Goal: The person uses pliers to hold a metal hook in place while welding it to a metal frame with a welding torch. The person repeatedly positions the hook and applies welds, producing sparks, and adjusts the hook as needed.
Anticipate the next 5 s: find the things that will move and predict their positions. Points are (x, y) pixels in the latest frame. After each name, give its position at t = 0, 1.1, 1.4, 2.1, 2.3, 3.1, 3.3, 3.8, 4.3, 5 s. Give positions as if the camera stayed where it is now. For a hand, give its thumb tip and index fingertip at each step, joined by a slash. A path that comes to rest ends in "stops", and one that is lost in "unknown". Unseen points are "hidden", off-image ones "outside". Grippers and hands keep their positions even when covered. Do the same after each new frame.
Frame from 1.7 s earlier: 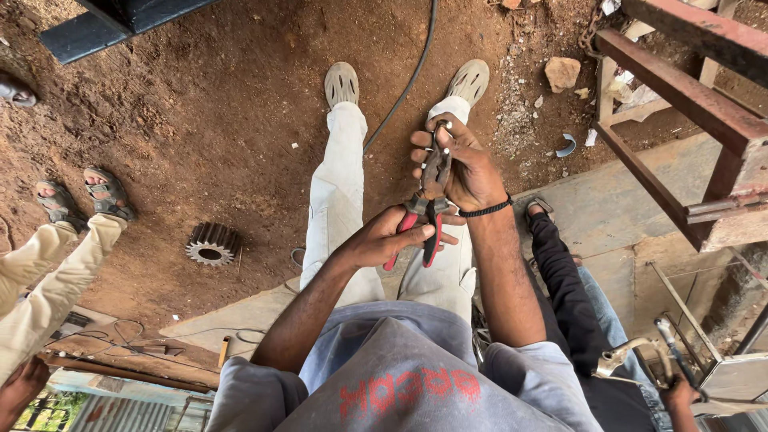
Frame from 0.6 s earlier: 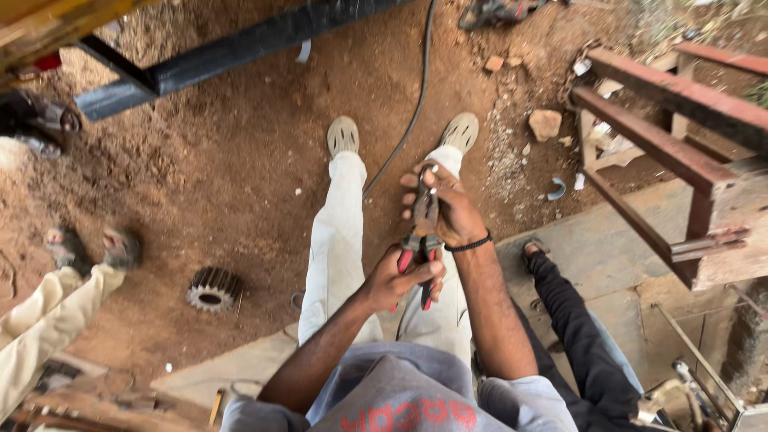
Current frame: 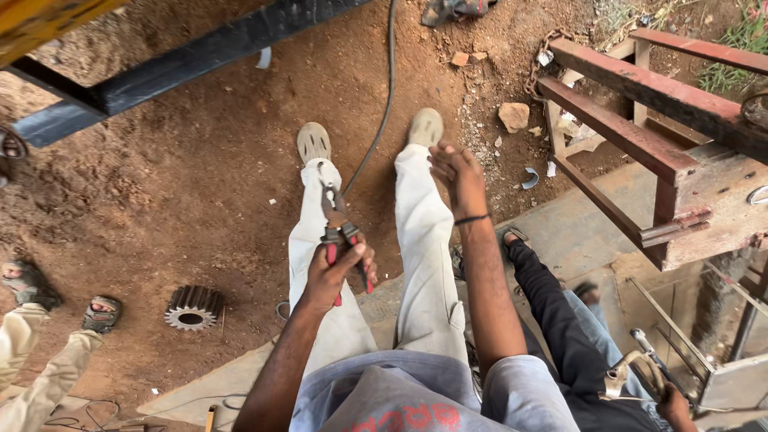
red-handled pliers: (340, 234) (371, 218) (386, 213) (343, 141) (290, 102) (263, 83) (270, 80) (250, 73) (260, 72) (282, 50)
curved silver metal hook: (324, 178) (354, 185) (368, 174) (314, 32) hidden hidden hidden hidden hidden hidden
black welding electrode holder with rod and cable: hidden hidden (565, 3) (471, 151) (461, 159) (507, 192) (528, 178) (483, 165) (485, 178) (475, 191)
left hand: (361, 249)/(363, 250) (388, 223)/(388, 225) (404, 221)/(405, 223) (373, 175)/(380, 171) (327, 141)/(342, 125) (290, 119)/(324, 88) (296, 114)/(328, 88) (287, 116)/(312, 93) (293, 112)/(321, 90) (323, 65)/(302, 66)

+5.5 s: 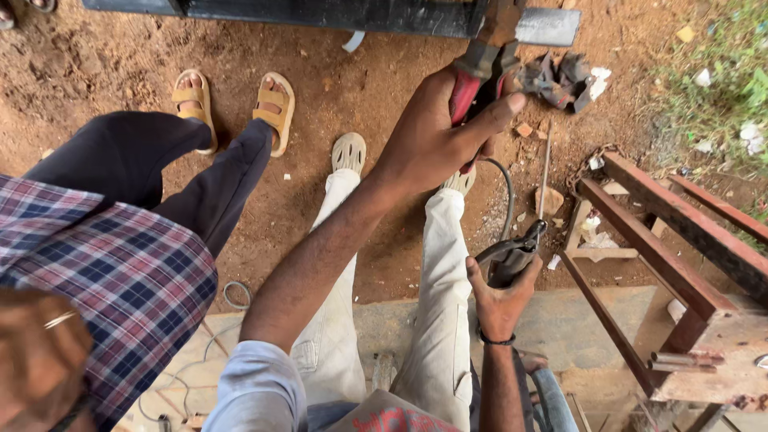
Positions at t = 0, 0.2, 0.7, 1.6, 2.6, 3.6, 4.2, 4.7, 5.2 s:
red-handled pliers: (490, 60) (471, 95) (466, 34) (442, 194) (413, 214) (404, 222) (384, 234) (348, 229) (365, 237)
curved silver metal hook: hidden (484, 11) (476, 48) (463, 109) (398, 138) (400, 91) hidden hidden (375, 110)
black welding electrode holder with rod and cable: (510, 257) (502, 257) (499, 258) (516, 248) (513, 249) (514, 247) (527, 170) (488, 156) (488, 156)
left hand: (512, 112)/(498, 114) (482, 130)/(463, 119) (460, 59)/(410, 9) (449, 216)/(452, 211) (421, 260)/(420, 232) (422, 239)/(424, 242) (396, 244)/(398, 242) (359, 240)/(362, 239) (370, 250)/(376, 251)
right hand: (470, 260)/(513, 250) (463, 261)/(505, 253) (458, 262)/(499, 252) (475, 254)/(513, 245) (471, 253)/(508, 249) (471, 246)/(514, 234) (516, 129)/(533, 147) unknown

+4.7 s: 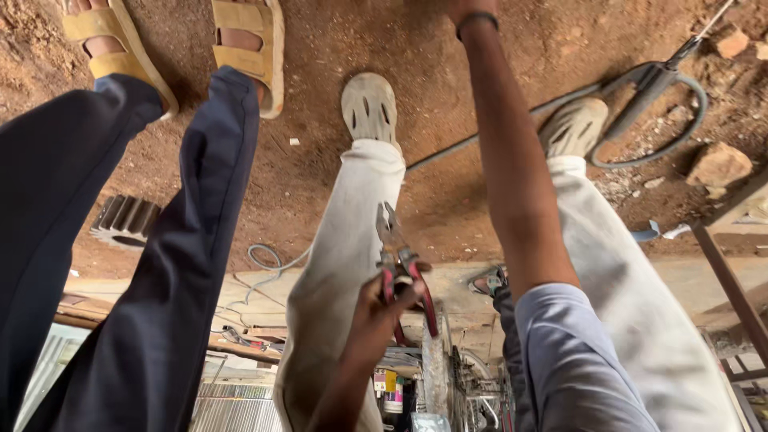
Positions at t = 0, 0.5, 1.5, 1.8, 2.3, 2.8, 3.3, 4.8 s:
red-handled pliers: (398, 260) (425, 269) (476, 275) (482, 279) (482, 276) (461, 276) outside hidden
curved silver metal hook: hidden (437, 23) (507, 230) (512, 231) (515, 220) (487, 209) outside hidden
black welding electrode holder with rod and cable: (646, 91) (646, 91) (646, 91) (646, 91) (646, 91) (697, 171) outside outside
left hand: (418, 288)/(421, 273) (438, 302)/(443, 289) (483, 317)/(490, 308) (496, 323)/(502, 311) (495, 307)/(491, 311) (478, 310)/(473, 304) outside unknown

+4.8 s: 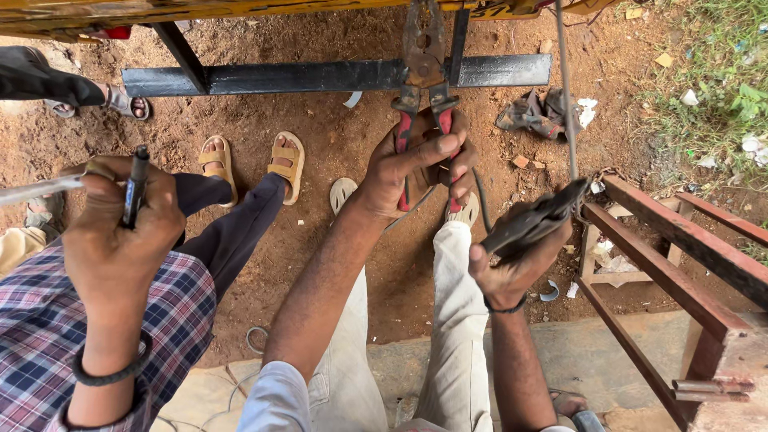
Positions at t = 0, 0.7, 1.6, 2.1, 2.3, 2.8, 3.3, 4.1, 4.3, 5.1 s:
red-handled pliers: (425, 100) (427, 99) (434, 92) stops
black welding electrode holder with rod and cable: (534, 223) (528, 191) (560, 209) (551, 194) (545, 203) (523, 183) (529, 183) (529, 182) (536, 202) (536, 188)
left hand: (450, 142)/(453, 140) (451, 141)/(459, 134) (462, 133)/(470, 130) stops
right hand: (471, 245)/(558, 199) (468, 208)/(564, 167) (479, 226)/(613, 174) (481, 217)/(619, 172) (469, 220)/(607, 169) (454, 218)/(583, 150) (457, 219)/(590, 149) (463, 225)/(596, 152) (456, 223)/(594, 148) (465, 226)/(603, 152)

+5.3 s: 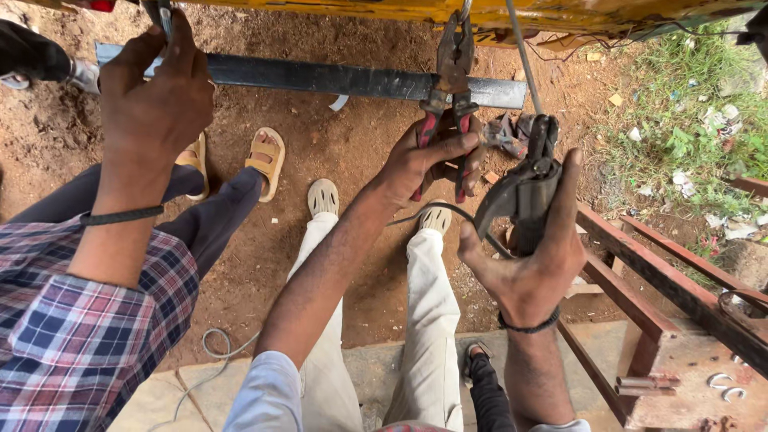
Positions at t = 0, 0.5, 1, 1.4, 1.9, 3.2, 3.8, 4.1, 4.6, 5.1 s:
curved silver metal hook: (466, 8) (466, 13) (476, 2) (477, 4) (482, 4) (477, 10) stops
black welding electrode holder with rod and cable: (530, 190) (548, 215) (535, 174) (535, 175) (665, 193) (641, 92) (592, 160) (588, 147) (589, 137) (588, 154)
right hand: (469, 226)/(588, 169) (468, 241)/(593, 180) (465, 221)/(572, 137) (474, 229)/(585, 135) (563, 238)/(710, 161) (562, 146)/(709, 77) (490, 197)/(652, 142) (494, 189)/(651, 131) (497, 182)/(651, 122) (499, 196)/(656, 135)

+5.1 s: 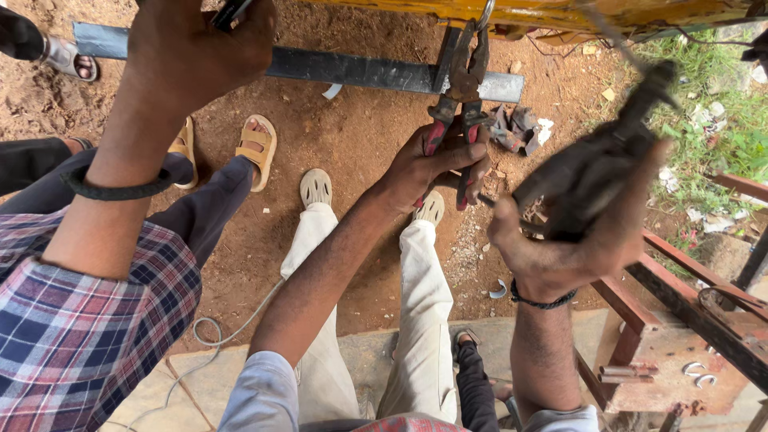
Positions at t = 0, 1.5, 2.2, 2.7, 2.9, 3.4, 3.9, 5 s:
red-handled pliers: (460, 112) (456, 113) (455, 110) (453, 111) (451, 111) (439, 117) (441, 113) (451, 112)
curved silver metal hook: (486, 13) (481, 13) (479, 14) (474, 18) (478, 1) (459, 17) (458, 19) (475, 16)
black welding electrode holder with rod and cable: (594, 166) (592, 163) (616, 176) (643, 199) (594, 175) outside (751, 261) (624, 169)
left hand: (478, 150)/(482, 149) (476, 148)/(480, 146) (476, 150)/(480, 145) (474, 150)/(480, 144) (473, 146)/(475, 138) (461, 156)/(462, 154) (462, 154)/(461, 153) (471, 152)/(478, 146)
right hand: (504, 203)/(662, 150) (507, 207)/(667, 157) (534, 213)/(697, 178) (538, 183)/(672, 139) (527, 168)/(675, 129) (682, 246)/outside (674, 258)/outside (547, 202)/(690, 157)

